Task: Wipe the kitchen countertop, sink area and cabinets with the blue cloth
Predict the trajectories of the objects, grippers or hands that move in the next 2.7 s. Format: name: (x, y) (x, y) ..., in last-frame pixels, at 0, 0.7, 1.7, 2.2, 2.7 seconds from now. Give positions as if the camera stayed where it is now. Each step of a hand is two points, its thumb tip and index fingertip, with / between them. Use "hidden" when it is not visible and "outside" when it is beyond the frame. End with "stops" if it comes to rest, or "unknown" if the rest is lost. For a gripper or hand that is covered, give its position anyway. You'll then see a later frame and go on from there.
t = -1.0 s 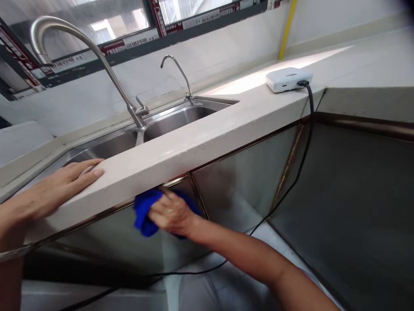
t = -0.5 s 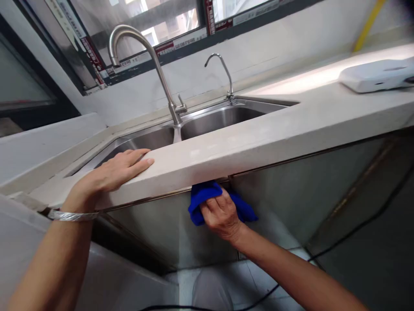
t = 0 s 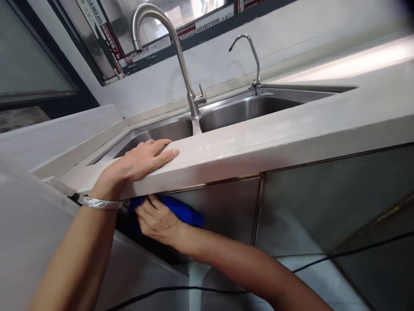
blue cloth: (165, 210) (191, 204) (191, 206) (174, 213) (203, 204)
left hand: (179, 151)/(173, 143) (173, 152)/(169, 141) (120, 181)/(129, 168) (113, 184)/(130, 170) (111, 183)/(125, 170)
right hand: (139, 218)/(129, 214) (193, 204)/(191, 206) (192, 207)/(192, 208) (179, 211)/(174, 213) (206, 205)/(197, 203)

